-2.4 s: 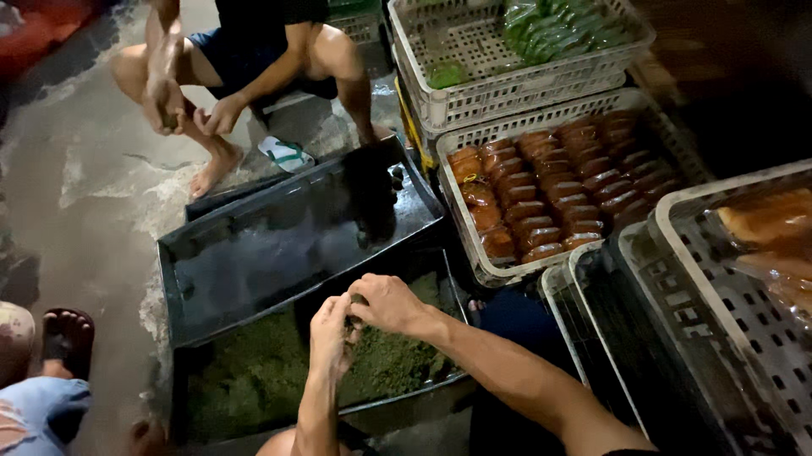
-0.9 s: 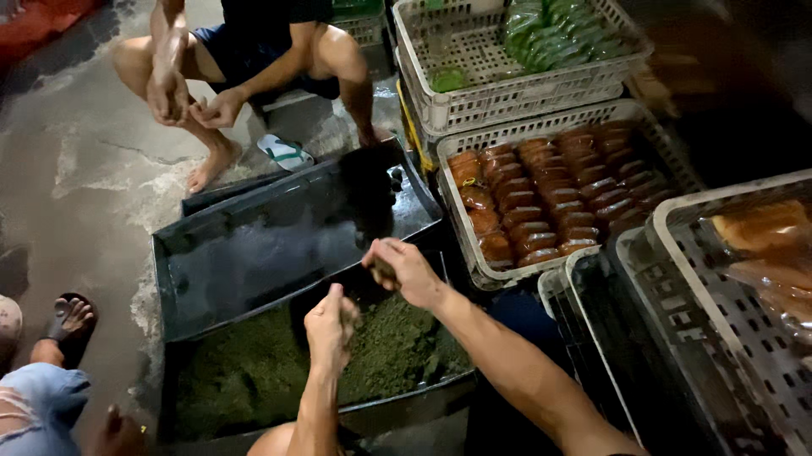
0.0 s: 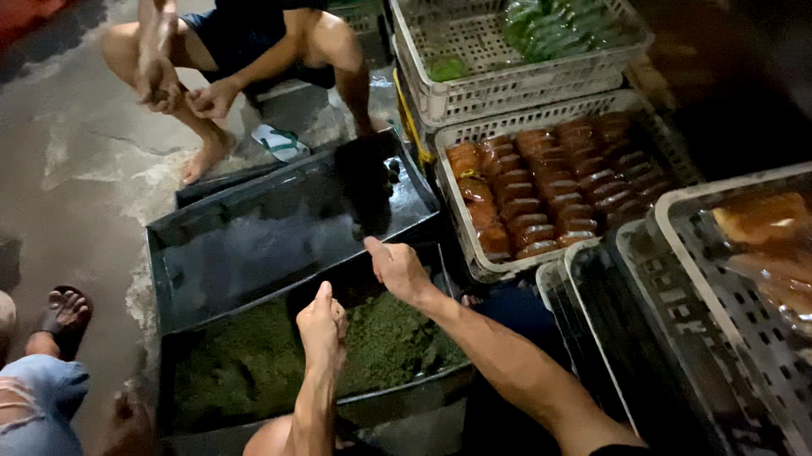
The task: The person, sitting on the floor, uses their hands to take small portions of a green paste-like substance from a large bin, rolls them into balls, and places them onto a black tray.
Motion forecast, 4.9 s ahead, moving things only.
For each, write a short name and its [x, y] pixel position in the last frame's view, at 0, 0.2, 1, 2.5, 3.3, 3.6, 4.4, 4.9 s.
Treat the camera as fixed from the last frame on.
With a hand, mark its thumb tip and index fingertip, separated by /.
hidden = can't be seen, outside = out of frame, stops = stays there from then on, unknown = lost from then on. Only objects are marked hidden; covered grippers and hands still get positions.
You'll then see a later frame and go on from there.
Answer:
green paste ball: hidden [337, 312] [323, 308] [367, 313] hidden hidden hidden hidden
green paste ball: [374, 265] [373, 265] [384, 262] [395, 304] [419, 303] hidden hidden hidden
green paste ball: hidden hidden hidden hidden hidden hidden [458, 346] [379, 316]
left hand: [323, 287]/[332, 321] [326, 290]/[338, 289] [306, 285]/[327, 290] [368, 298]/[375, 299] [354, 317]/[346, 308] [345, 310]/[335, 306] [338, 328]/[328, 320] [361, 292]/[364, 303]
right hand: [371, 241]/[380, 273] [369, 250]/[363, 253] [379, 236]/[374, 264] [388, 300]/[386, 295] [415, 281]/[411, 292] [419, 301]/[425, 319] [442, 341]/[457, 324] [365, 313]/[366, 292]

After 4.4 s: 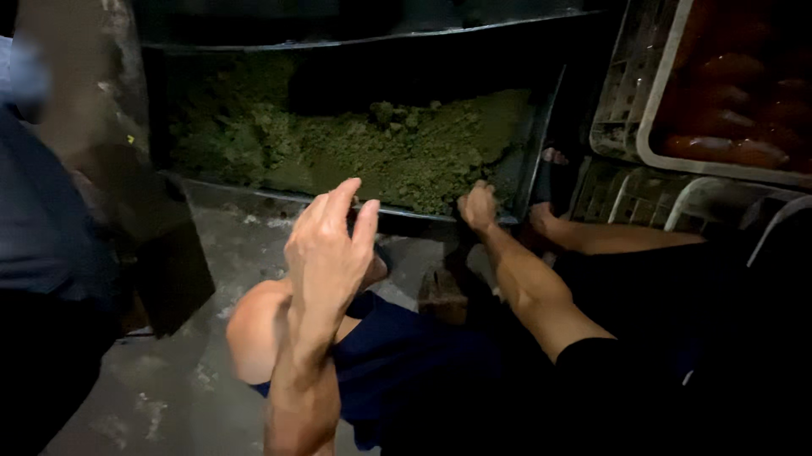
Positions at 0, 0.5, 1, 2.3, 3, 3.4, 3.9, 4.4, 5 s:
green paste ball: [472, 206] [419, 179] [433, 190] hidden hidden [401, 203] hidden hidden hidden
left hand: [371, 204]/[356, 183] [409, 140]/[399, 146] [404, 171]/[404, 194] [406, 176]/[413, 170] [393, 155]/[394, 187] [373, 162]/[391, 154] [385, 155]/[387, 191] [375, 149]/[376, 207] [347, 140]/[357, 191]
right hand: [457, 196]/[480, 182] [405, 173]/[412, 135] [429, 202]/[437, 188] [454, 154]/[478, 168] [455, 148]/[459, 153] [396, 225]/[395, 212] [452, 153]/[462, 167] [479, 129]/[471, 176] [478, 126]/[465, 167]

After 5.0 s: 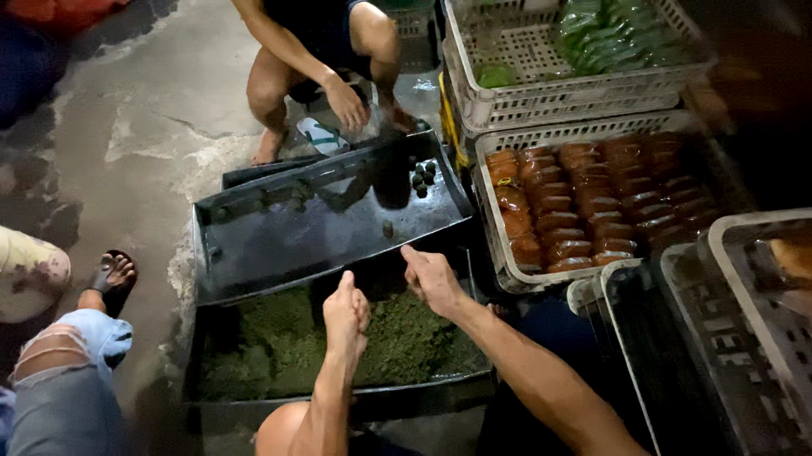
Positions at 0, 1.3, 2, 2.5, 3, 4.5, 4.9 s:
left hand: [343, 274]/[352, 303] [388, 310]/[399, 329] [372, 289]/[372, 284] [362, 308]/[361, 298] [359, 306]/[355, 294] [381, 296]/[387, 297] [400, 294]/[400, 296]
right hand: [406, 248]/[409, 273] [428, 301]/[431, 319] [439, 332]/[454, 315] [388, 339]/[380, 331] [374, 360]/[365, 344] [395, 313]/[402, 294] [400, 293]/[416, 288]

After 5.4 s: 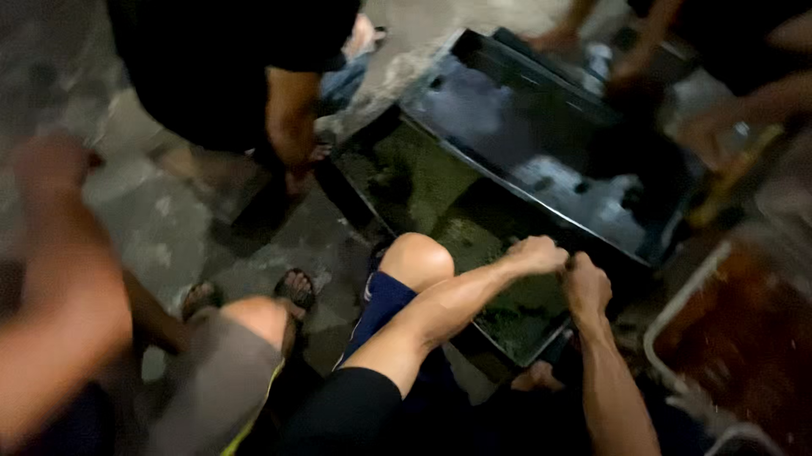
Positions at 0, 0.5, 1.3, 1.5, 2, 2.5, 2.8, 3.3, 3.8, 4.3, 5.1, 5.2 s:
green paste ball: [570, 265] [583, 259] [608, 249] [615, 246] [596, 246] [620, 249] [636, 251] [617, 262] hidden hidden [639, 267] [646, 265]
left hand: [561, 255]/[551, 255] [617, 253]/[592, 267] [592, 223]/[566, 242] [595, 224]/[598, 223] [593, 231]/[595, 238] [602, 206]/[593, 222] [588, 209]/[589, 228] [611, 237]/[614, 238] [609, 238]/[613, 243] [605, 240]/[606, 255] [596, 232]/[604, 243] [599, 223]/[603, 233]
right hand: [561, 265]/[573, 266] [613, 267]/[624, 253] [609, 235]/[604, 238] [614, 236]/[614, 237] [610, 245]/[612, 247] [624, 232]/[618, 246] [657, 238]/[639, 244] [615, 254]/[623, 254] [643, 258]/[639, 256] [630, 260]/[632, 256] [649, 251]/[644, 247] [662, 251]/[651, 250]

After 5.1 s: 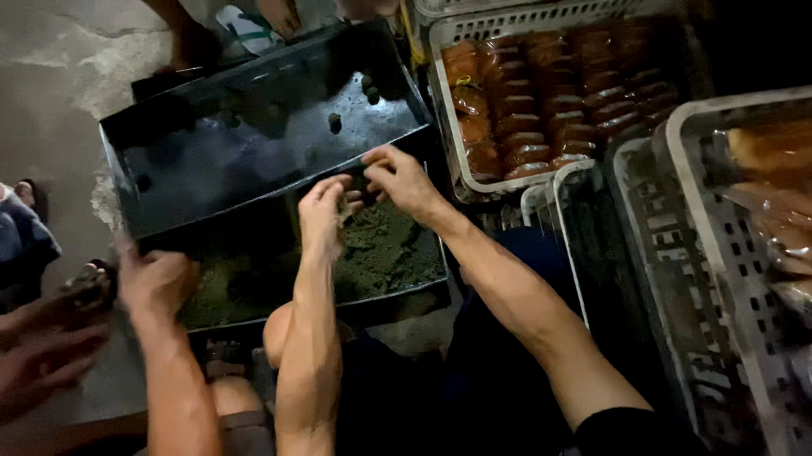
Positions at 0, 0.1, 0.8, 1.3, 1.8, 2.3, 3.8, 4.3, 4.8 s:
green paste ball: [378, 181] [380, 174] [382, 182] [386, 212] hidden hidden hidden hidden hidden
left hand: [336, 185]/[353, 183] [328, 179]/[342, 179] [306, 175]/[334, 191] [338, 194]/[350, 208] [298, 184]/[291, 183] [286, 181]/[283, 173] [369, 261]/[367, 283] [363, 265]/[366, 278] [355, 241]/[359, 258]
right hand: [366, 167]/[365, 164] [373, 156]/[371, 160] [381, 147]/[377, 169] [388, 189]/[379, 201] [374, 184]/[373, 179] [359, 182]/[361, 177] [395, 265]/[405, 255] [414, 271]/[418, 253] [364, 254]/[360, 247]

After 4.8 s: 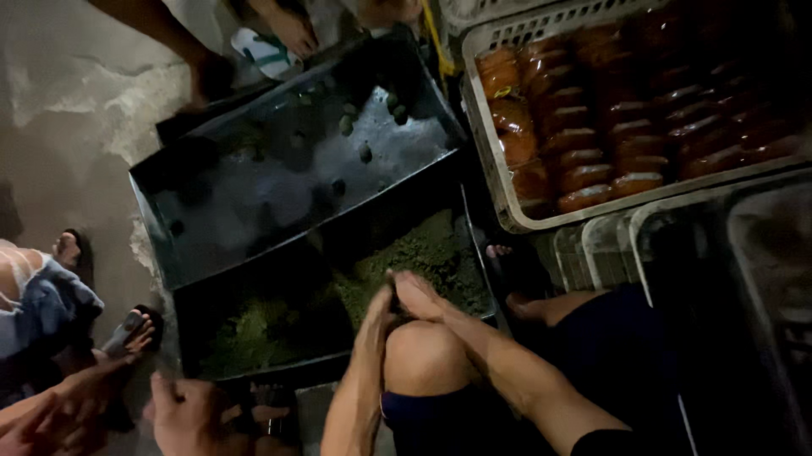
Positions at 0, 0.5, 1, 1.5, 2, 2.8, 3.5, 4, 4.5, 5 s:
green paste ball: hidden hidden [351, 269] [369, 248] hidden hidden hidden hidden hidden [380, 249]
green paste ball: hidden hidden [372, 246] [386, 234] hidden hidden hidden hidden [415, 234] [436, 204]
left hand: [392, 270]/[399, 289] [349, 236]/[357, 253] [334, 246]/[349, 257] [378, 250]/[374, 263] [385, 249]/[385, 259] [380, 232]/[379, 253] [381, 237]/[392, 243] [396, 246]/[397, 253] [366, 224]/[380, 248] [371, 222]/[385, 229]
right hand: [403, 286]/[398, 277] [368, 254]/[366, 248] [378, 256]/[385, 245] [383, 239]/[401, 233] [387, 245]/[379, 232] [393, 230]/[408, 234] [398, 233]/[407, 232] [395, 225]/[416, 234] [402, 204]/[408, 235] [437, 172]/[421, 181]

